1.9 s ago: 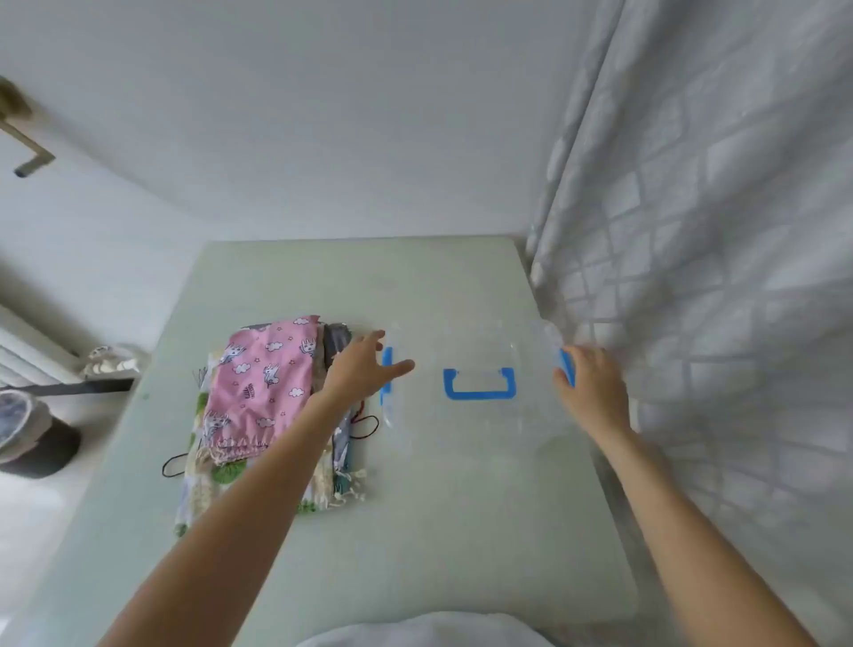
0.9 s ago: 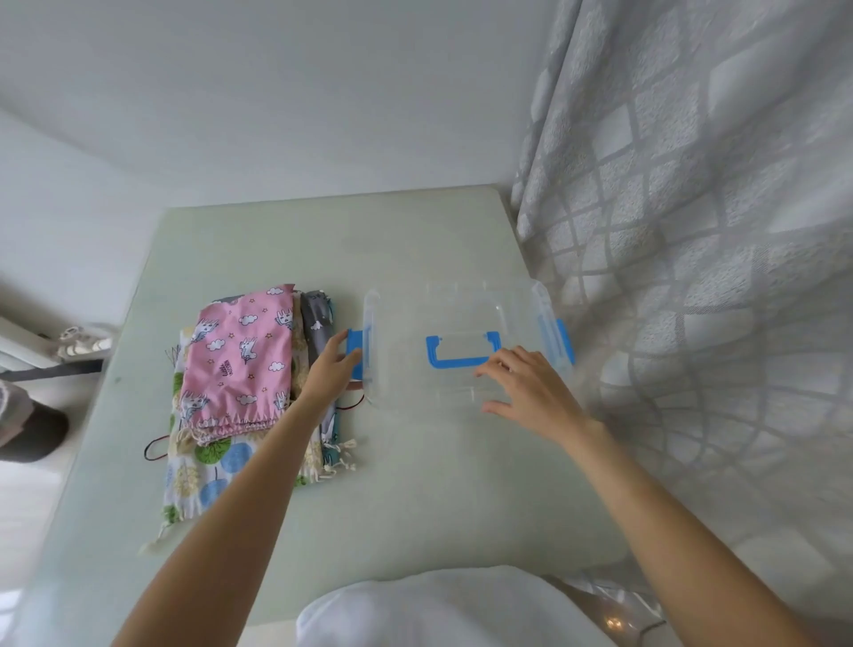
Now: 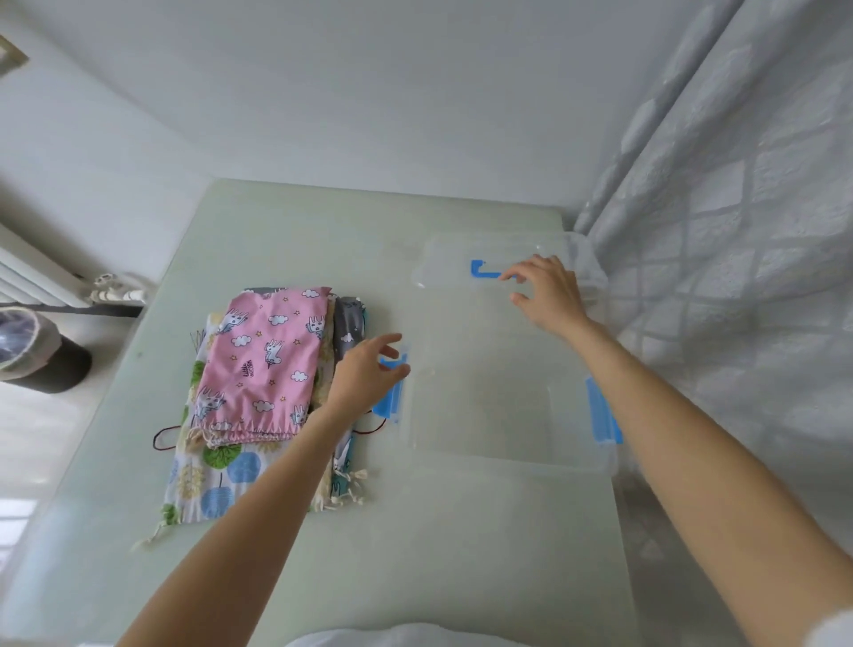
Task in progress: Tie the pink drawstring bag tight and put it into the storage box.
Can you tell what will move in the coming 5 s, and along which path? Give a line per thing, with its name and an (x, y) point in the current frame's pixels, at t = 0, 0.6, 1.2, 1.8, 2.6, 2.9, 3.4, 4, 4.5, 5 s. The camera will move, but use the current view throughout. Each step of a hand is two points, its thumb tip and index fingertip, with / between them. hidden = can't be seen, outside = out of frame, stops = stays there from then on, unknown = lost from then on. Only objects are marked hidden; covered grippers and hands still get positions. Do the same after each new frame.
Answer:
clear plastic lid with blue handle: (504, 264) (469, 299) stops
pink unicorn drawstring bag: (264, 363) (264, 363) (264, 363) (263, 362) (256, 376) (234, 381) (220, 403) (248, 378) (248, 389) (260, 371)
left hand: (406, 362)/(399, 332) (409, 377)/(404, 348) (209, 442)/(195, 409) (202, 436)/(201, 418) (179, 441)/(184, 445) (113, 435)/(130, 458) (110, 436)/(116, 474) (163, 408)/(167, 434) (210, 381)/(240, 375) (238, 412)/(242, 389)
right hand: (516, 296)/(503, 280) (472, 314)/(459, 308) (290, 427)/(294, 406) (299, 427)/(307, 418) (288, 436)/(301, 418) (286, 432)/(291, 434) (270, 445)/(269, 462) (289, 414)/(293, 424) (215, 402)/(215, 403) (253, 390)/(257, 392)

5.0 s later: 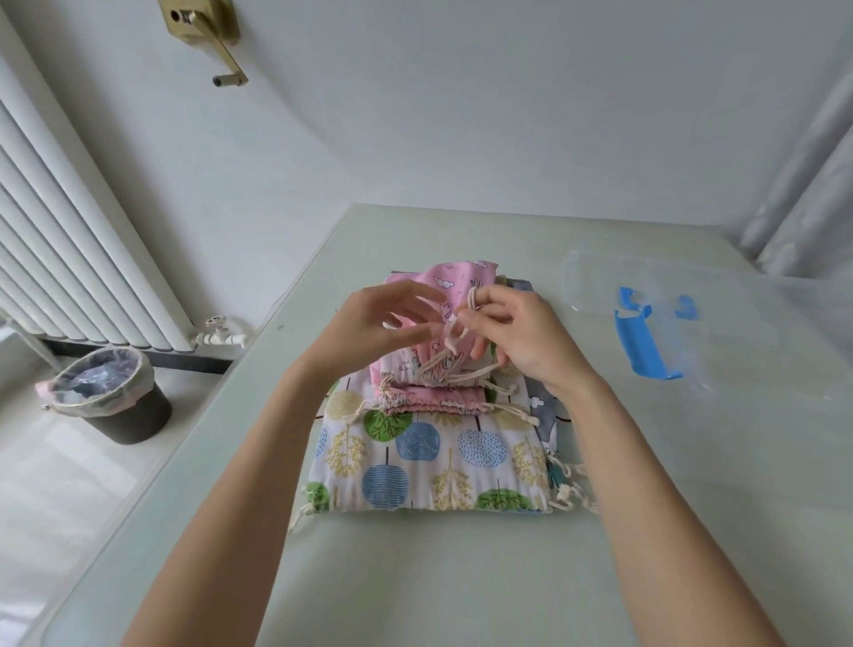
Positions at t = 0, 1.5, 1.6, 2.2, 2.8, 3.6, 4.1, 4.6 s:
pink unicorn drawstring bag: (446, 313) (447, 308) (445, 297) (436, 285) (441, 307) (450, 274) (442, 285) (441, 285)
left hand: (445, 329)/(445, 309) (432, 286)/(443, 293) (410, 267)/(434, 277) (388, 257)/(373, 279) (398, 317)/(400, 279) (401, 264)/(411, 290) (444, 331)/(448, 330) (420, 329)/(437, 326)
right hand: (458, 311)/(460, 319) (459, 299)/(467, 294) (467, 275)/(472, 273) (501, 260)/(502, 270) (487, 325)/(497, 343) (519, 246)/(525, 281) (480, 280)/(469, 282) (463, 307)/(469, 308)

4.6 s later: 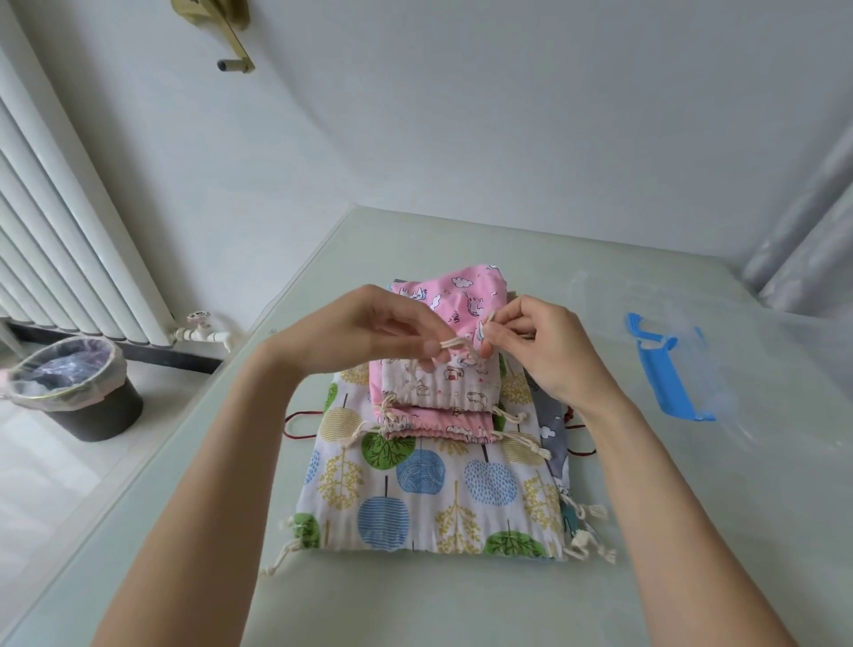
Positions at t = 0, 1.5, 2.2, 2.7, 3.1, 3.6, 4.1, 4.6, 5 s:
pink unicorn drawstring bag: (456, 300) (471, 289) (468, 292) (453, 291) (468, 293) (463, 307) (459, 323) (466, 291) (548, 256)
left hand: (436, 349)/(454, 347) (490, 346)/(471, 302) (468, 331)/(459, 320) (468, 306)/(489, 292) (464, 308)/(466, 313) (415, 284)/(420, 295) (442, 297)/(458, 282) (447, 338)/(435, 269) (523, 282)/(515, 285)
right hand: (479, 326)/(485, 328) (484, 311)/(474, 321) (472, 330)/(478, 322) (497, 300)/(491, 306) (487, 306)/(493, 305) (502, 306)/(511, 311) (465, 340)/(469, 278) (498, 288)/(506, 284) (689, 195)/(689, 180)

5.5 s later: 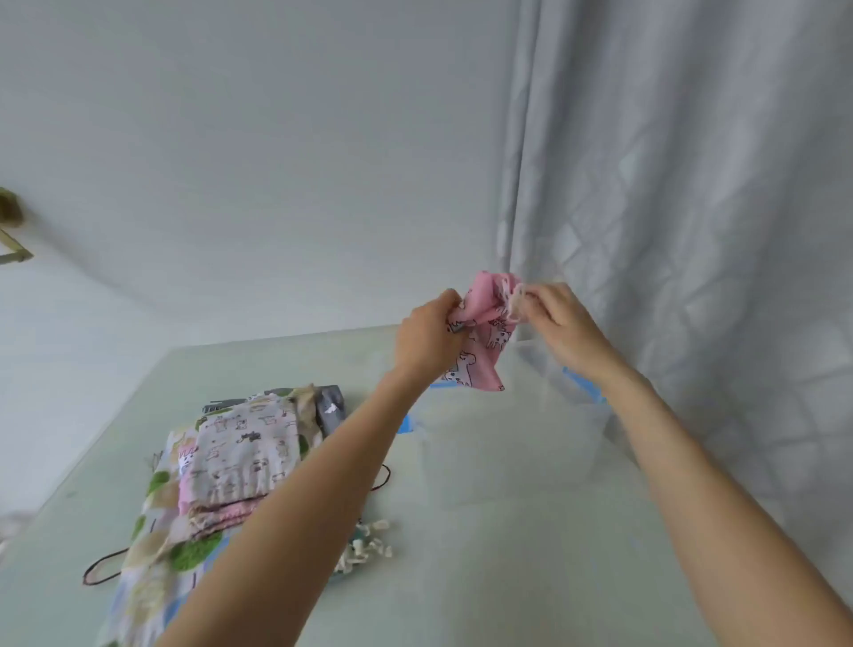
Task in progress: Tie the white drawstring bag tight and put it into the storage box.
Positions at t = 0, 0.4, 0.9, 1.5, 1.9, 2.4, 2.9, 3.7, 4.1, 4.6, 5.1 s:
pink unicorn drawstring bag: (482, 330) (491, 432) (517, 458) stops
white printed drawstring bag: (244, 450) (244, 450) (244, 450) (233, 414) (240, 420) (242, 415) (222, 409) (247, 423) (216, 433) (235, 432) (236, 427)
left hand: (461, 328)/(457, 319) (460, 358)/(461, 359) (243, 479)/(246, 460) (198, 404)/(198, 400) (186, 407)/(201, 409) (191, 414)/(203, 404) (117, 413)/(133, 416) (216, 393)/(241, 392) (232, 389)/(235, 382) (235, 405)/(245, 400) (253, 421)/(264, 419)
right hand: (516, 296)/(504, 308) (508, 380)/(498, 381) (308, 449)/(298, 446) (288, 410)/(290, 399) (303, 411)/(305, 415) (314, 394)/(309, 392) (313, 369)/(300, 378) (276, 400)/(298, 391) (225, 435)/(228, 420) (249, 404)/(250, 404) (251, 418)/(250, 410)

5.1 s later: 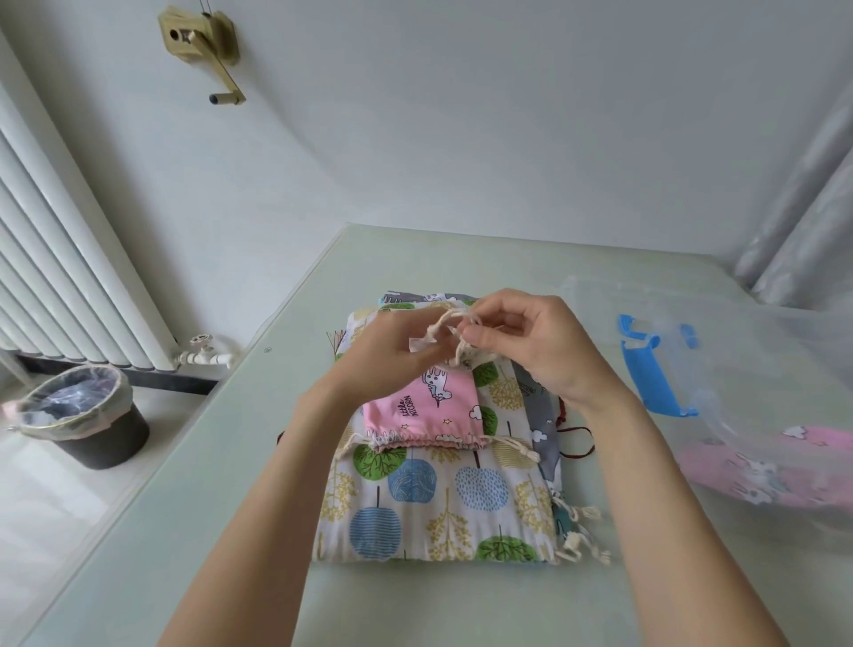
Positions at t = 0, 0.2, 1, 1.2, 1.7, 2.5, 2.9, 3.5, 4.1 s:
white printed drawstring bag: (446, 344) (458, 353) (439, 324) (437, 348) (440, 371) (429, 376) (430, 376) (447, 362) (443, 355)
left hand: (457, 337)/(471, 339) (449, 324)/(469, 327) (363, 267)/(365, 288) (375, 277)/(369, 301) (412, 288)/(407, 314) (402, 332)/(397, 332) (395, 310)/(398, 305) (439, 334)/(437, 340) (443, 314)/(457, 327)
right hand: (462, 335)/(461, 325) (469, 325)/(469, 317) (531, 278)/(515, 282) (530, 276)/(516, 285) (506, 325)/(512, 343) (444, 378)/(458, 366) (466, 363)/(467, 366) (496, 322)/(496, 337) (483, 318)/(468, 310)

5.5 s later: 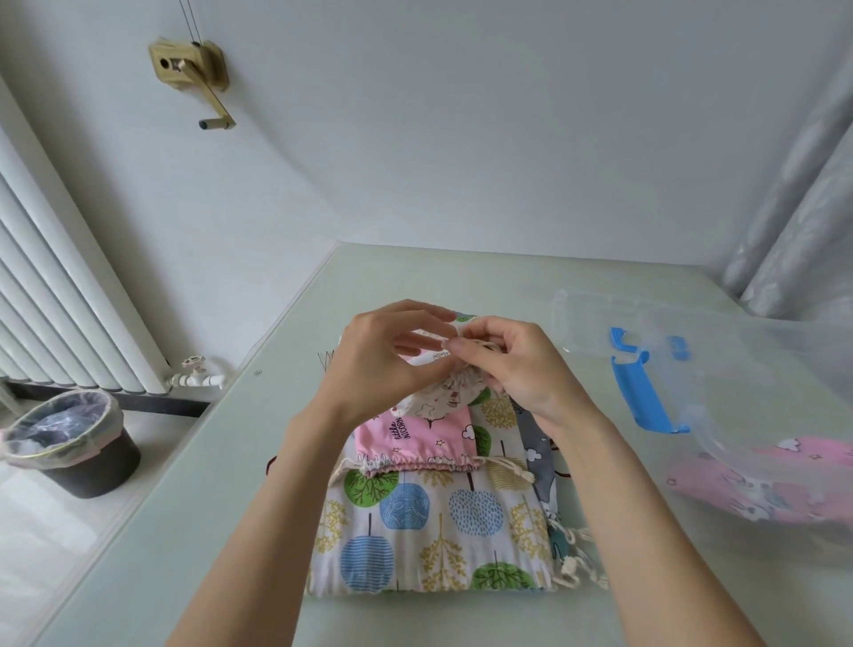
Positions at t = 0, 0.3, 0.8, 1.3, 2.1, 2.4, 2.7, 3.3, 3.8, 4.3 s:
white printed drawstring bag: (443, 387) (446, 381) (442, 384) (447, 386) (445, 407) (448, 402) (446, 405) (450, 405) (447, 398) (449, 415)
left hand: (461, 357)/(459, 335) (443, 347)/(446, 322) (447, 339)/(442, 341) (457, 359)/(448, 336) (448, 353)/(436, 344) (437, 329)/(459, 317) (447, 346)/(461, 339) (435, 353)/(432, 362) (428, 332)/(431, 352) (445, 331)/(431, 355)
right hand: (447, 343)/(446, 342) (459, 333)/(455, 341) (453, 339)/(450, 345) (463, 339)/(452, 338) (451, 342)/(455, 330) (457, 331)/(472, 331) (452, 341)/(472, 339) (473, 339)/(486, 337) (473, 333)/(481, 333) (497, 371)/(508, 360)

